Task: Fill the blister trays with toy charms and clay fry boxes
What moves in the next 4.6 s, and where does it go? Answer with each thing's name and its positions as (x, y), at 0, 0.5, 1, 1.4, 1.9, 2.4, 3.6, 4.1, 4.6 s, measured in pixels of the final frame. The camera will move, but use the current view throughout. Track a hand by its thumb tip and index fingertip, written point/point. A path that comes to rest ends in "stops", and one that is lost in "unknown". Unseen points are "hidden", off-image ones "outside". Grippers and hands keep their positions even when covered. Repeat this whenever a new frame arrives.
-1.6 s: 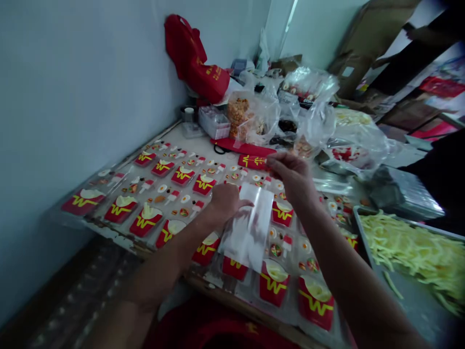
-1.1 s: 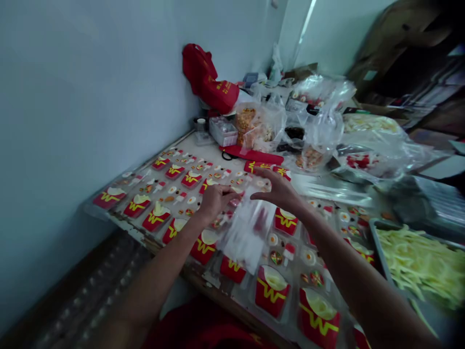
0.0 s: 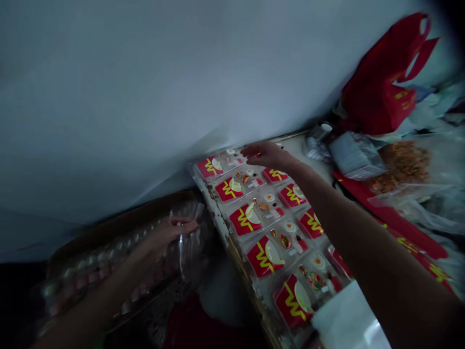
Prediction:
blister tray with red fry box and charms: (238, 184) (236, 186) (228, 185) (230, 195) (257, 222) (301, 239) (307, 239) (302, 239) hidden
clear plastic sleeve bag: (185, 244) (181, 240) (180, 239) (183, 239) (197, 240) (268, 228) (299, 235) (296, 237) hidden
left hand: (198, 225)/(196, 225) (204, 223)/(192, 225) (204, 230)/(192, 227) (209, 230)/(204, 222) (232, 227)/(231, 215) (301, 234)/(309, 221) (336, 251)/(333, 253) (354, 306)/(373, 267) unknown
right hand: (248, 166)/(240, 158) (241, 198)/(225, 178) (229, 202)/(219, 170) (229, 209)/(218, 179) (259, 247)/(243, 207) (294, 255)/(314, 225) (394, 308)/(365, 280) (387, 307)/(370, 302) (439, 295)/(420, 273)

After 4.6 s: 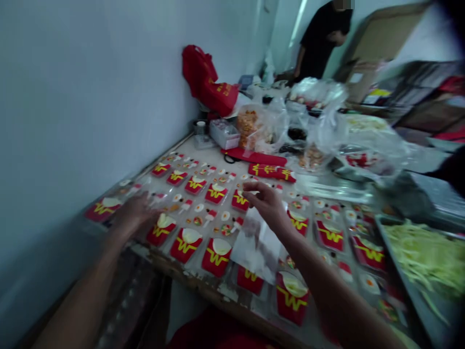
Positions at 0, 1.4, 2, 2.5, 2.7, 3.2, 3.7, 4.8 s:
blister tray with red fry box and charms: (167, 222) (167, 222) (160, 213) (168, 213) (174, 221) (177, 233) (192, 240) (232, 225)
clear plastic sleeve bag: hidden (104, 340) (108, 309) (107, 313) (110, 315) (98, 319) (119, 300) (230, 229)
right hand: (245, 192)/(245, 185) (166, 238)/(152, 221) (172, 224)/(142, 209) (176, 227)/(157, 193) (181, 232)/(160, 202) (180, 250)/(167, 217) (203, 256)/(179, 229) (250, 244)/(254, 217)

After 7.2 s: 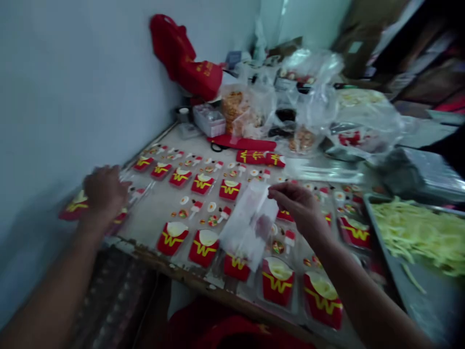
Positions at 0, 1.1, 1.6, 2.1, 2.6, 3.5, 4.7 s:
blister tray with red fry box and charms: (179, 227) (179, 227) (179, 227) (175, 224) (174, 207) (196, 202) (202, 201)
clear plastic sleeve bag: (247, 221) (244, 218) (76, 314) (110, 288) (106, 294) (135, 275) (134, 267)
left hand: (145, 175)/(140, 177) (250, 185)/(240, 187) (98, 245)/(95, 246) (107, 249)/(118, 251) (124, 249)/(124, 251) (165, 245)/(157, 244) (162, 238)/(155, 219)
right hand: (269, 191)/(268, 191) (254, 179)/(254, 170) (168, 230)/(149, 212) (185, 235)/(153, 224) (180, 218)/(152, 196) (195, 213)/(178, 184) (197, 216)/(191, 181)

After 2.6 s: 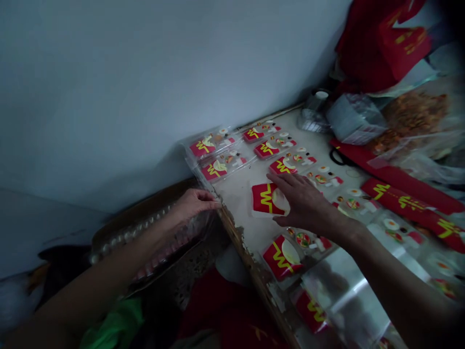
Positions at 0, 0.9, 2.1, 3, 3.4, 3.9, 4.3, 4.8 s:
blister tray with red fry box and charms: (280, 199) (321, 216) (324, 218) (332, 234) (351, 241) (361, 240) (374, 244) (355, 225)
clear plastic sleeve bag: (196, 228) (224, 235) (227, 228) (215, 240) (222, 238) (234, 236) (233, 227) (239, 225)
left hand: (222, 205)/(217, 205) (261, 232)/(251, 224) (263, 224)/(257, 198) (257, 226)/(254, 210) (253, 220)/(240, 221) (263, 201)/(243, 209) (255, 209)/(251, 206) (265, 221)/(252, 213)
right hand: (277, 213)/(267, 175) (305, 223)/(318, 184) (304, 228)/(329, 189) (311, 239)/(337, 202) (323, 246)/(356, 208) (327, 245)/(365, 208) (340, 247)/(380, 211) (324, 230)/(364, 190)

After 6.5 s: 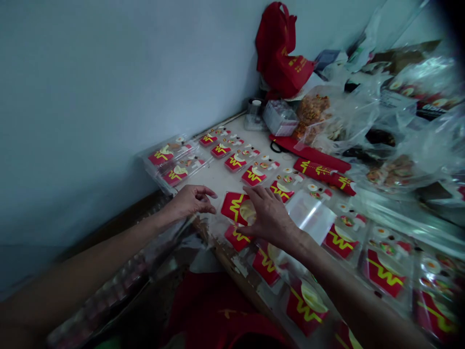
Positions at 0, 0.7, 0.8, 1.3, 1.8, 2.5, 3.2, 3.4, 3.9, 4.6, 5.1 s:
blister tray with red fry box and charms: (248, 210) (244, 224) (245, 224) (268, 212) (268, 214) (252, 207) (199, 187) stops
blister tray with red fry box and charms: (243, 232) (243, 232) (243, 232) (243, 232) (243, 232) (243, 232) (243, 232) (243, 232) (243, 232) (243, 232) (235, 217)
clear plastic sleeve bag: (189, 223) (189, 225) (204, 221) (256, 210) (268, 214) (255, 210) (199, 187) stops
clear plastic sleeve bag: hidden hidden hidden hidden hidden hidden (303, 233) (305, 236) (318, 241) (173, 221) (173, 236)
left hand: (217, 212)/(215, 199) (221, 215)/(224, 207) (228, 215)/(237, 206) (256, 214)/(259, 199) (278, 219)/(279, 221) (282, 230)/(284, 210) (254, 196)/(254, 187) (299, 218)/(283, 206) (310, 205)/(303, 206) (186, 217)/(182, 220) (193, 215)/(187, 217)
right hand: (239, 227)/(242, 190) (236, 238)/(232, 202) (237, 240)/(233, 202) (261, 230)/(279, 196) (275, 237)/(293, 211) (284, 224)/(284, 233) (360, 212)/(354, 209) (391, 229)/(381, 226) (348, 215)/(356, 191) (246, 240)/(228, 214) (244, 238)/(224, 208)

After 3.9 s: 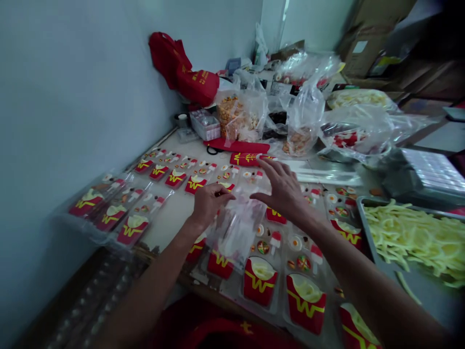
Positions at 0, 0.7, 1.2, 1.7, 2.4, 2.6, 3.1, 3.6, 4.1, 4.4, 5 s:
blister tray with red fry box and charms: (197, 245) (197, 245) (189, 231) (193, 206) (200, 217) (199, 213) (198, 218) (192, 222) (210, 248) (214, 216) (234, 190)
clear plastic sleeve bag: (234, 223) (99, 271) (93, 288) (114, 286) (147, 277) (142, 274) (139, 280) (133, 282) (140, 282) (179, 222) (226, 190)
left hand: (233, 193)/(230, 196) (124, 257)/(122, 262) (126, 252)/(124, 256) (149, 249)/(144, 252) (173, 258)/(167, 256) (169, 256)/(160, 255) (165, 266)/(156, 265) (169, 253)/(166, 249) (182, 247)/(186, 240) (200, 202)/(207, 191) (218, 187)/(221, 188)
right hand: (255, 190)/(255, 169) (197, 248)/(174, 232) (198, 247)/(170, 227) (194, 223)/(169, 192) (200, 229)/(186, 199) (198, 226)/(184, 195) (195, 231)/(184, 194) (196, 233)/(175, 203) (208, 268)/(192, 232) (208, 231)/(203, 194) (242, 213)/(251, 193)

